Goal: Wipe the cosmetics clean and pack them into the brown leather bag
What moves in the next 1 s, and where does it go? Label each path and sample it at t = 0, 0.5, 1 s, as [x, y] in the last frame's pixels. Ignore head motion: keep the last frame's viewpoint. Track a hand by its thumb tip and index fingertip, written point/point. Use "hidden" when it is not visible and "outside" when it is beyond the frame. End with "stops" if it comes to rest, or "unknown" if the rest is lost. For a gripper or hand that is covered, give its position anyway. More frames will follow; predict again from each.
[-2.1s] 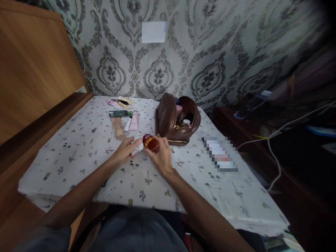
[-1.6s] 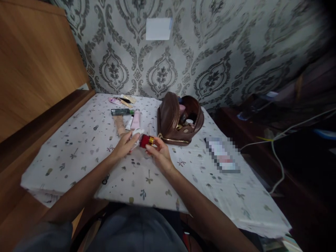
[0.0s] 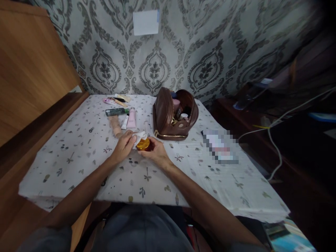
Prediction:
white wipe: [140, 136] [147, 145] [136, 141]
left hand: [137, 136]/[141, 139] [144, 148]/[148, 143] [138, 137]/[135, 146]

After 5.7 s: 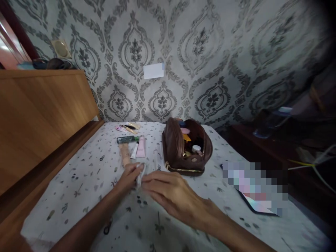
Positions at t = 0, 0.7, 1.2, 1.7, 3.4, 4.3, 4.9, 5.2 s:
white wipe: [140, 175] hidden hidden [122, 161] hidden [149, 161] hidden hidden
pink and white patterned tube: [122, 130] [128, 128] [123, 132] [137, 149] [167, 173] [183, 173] [213, 135] [206, 137]
left hand: [143, 164]/[140, 175] [123, 127]/[122, 126] [114, 134]/[112, 137] [124, 161]/[124, 155] unknown
right hand: [149, 192]/[139, 197] [144, 186]/[147, 191] [144, 189]/[146, 192] [146, 177]/[142, 171] [155, 182]/[156, 165] [175, 182]/[177, 175] [218, 129]/[218, 135] [204, 131]/[212, 140]

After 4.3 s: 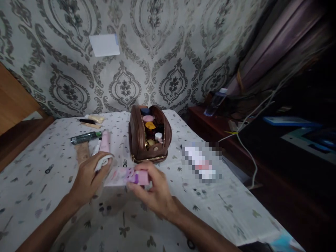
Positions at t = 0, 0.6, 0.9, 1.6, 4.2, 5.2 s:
pink and white patterned tube: [128, 177] [166, 122] [162, 125] [161, 121] [152, 137] [152, 137]
left hand: [113, 161]/[116, 158] [138, 159]/[149, 148] [138, 158]/[151, 149] [140, 156]/[148, 146] [96, 156]/[101, 153] [92, 124]/[95, 123]
right hand: [129, 183]/[133, 172] [169, 114]/[171, 120] [159, 117]/[167, 126] [156, 115]/[165, 123] unknown

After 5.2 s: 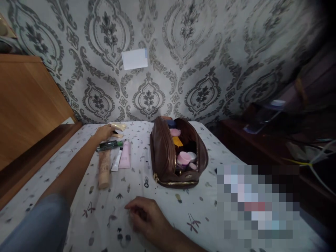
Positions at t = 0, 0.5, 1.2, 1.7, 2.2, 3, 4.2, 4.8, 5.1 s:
white wipe: hidden hidden hidden hidden [112, 173] hidden [149, 225] [134, 224] [128, 224]
dark green bottle: [109, 146] [109, 146] [112, 145] [112, 144] [125, 166] [149, 208] [126, 231] [129, 223] [135, 225]
left hand: [114, 132]/[116, 131] [113, 140]/[112, 138] [109, 145]/[113, 139] [108, 148]/[110, 141] [107, 173]/[118, 159] [144, 203]/[143, 197] [153, 228]/[151, 207] [113, 214]/[118, 211] [133, 226]/[133, 204]
right hand: [131, 213]/[124, 211] [131, 214]/[124, 212] [130, 214]/[124, 214] [128, 216]/[123, 214] [141, 196]/[138, 183] [148, 205]/[142, 203] [148, 226]/[146, 216] [142, 225]/[144, 209] [140, 232]/[141, 213]

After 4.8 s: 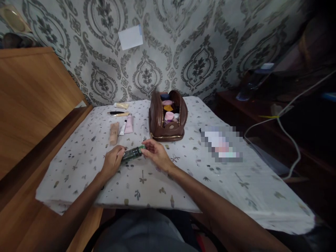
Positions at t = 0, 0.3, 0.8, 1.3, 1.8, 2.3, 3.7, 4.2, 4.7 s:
white wipe: [136, 153] [132, 154] [126, 155] [108, 151] [116, 134] hidden [136, 145] [123, 140] [123, 143]
dark green bottle: [133, 153] [137, 152] [135, 153] [127, 153] [130, 145] [132, 140] [138, 134] [134, 138] [140, 139]
left hand: [123, 149]/[127, 152] [135, 153]/[136, 146] [129, 157]/[128, 153] [117, 153]/[115, 144] [119, 133]/[122, 130] [118, 128]/[121, 119] [136, 134]/[138, 139] [117, 129]/[120, 125] [126, 136]/[127, 133]
right hand: [140, 150]/[142, 146] [139, 152]/[140, 148] [139, 153]/[140, 148] [138, 153]/[137, 149] [140, 154]/[136, 150] [138, 152]/[138, 147] [142, 145]/[143, 143] [142, 150]/[140, 140] [143, 145]/[147, 138]

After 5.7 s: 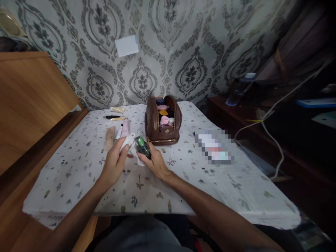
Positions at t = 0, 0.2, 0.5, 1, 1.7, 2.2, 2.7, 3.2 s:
white wipe: [129, 144] [139, 145] [133, 153] hidden hidden hidden hidden hidden
dark green bottle: [143, 148] [142, 159] [140, 155] [193, 84] [164, 93] [159, 101] [157, 108] [158, 108]
left hand: [131, 146]/[134, 139] [138, 150]/[141, 148] [136, 135]/[130, 147] [151, 117]/[164, 109] [144, 120]/[160, 115] unknown
right hand: [138, 153]/[142, 150] [134, 161]/[137, 156] [134, 162]/[139, 156] [187, 79]/[186, 80] [160, 94]/[162, 89] [156, 103]/[158, 96] [157, 114]/[155, 109] [158, 113]/[158, 112]

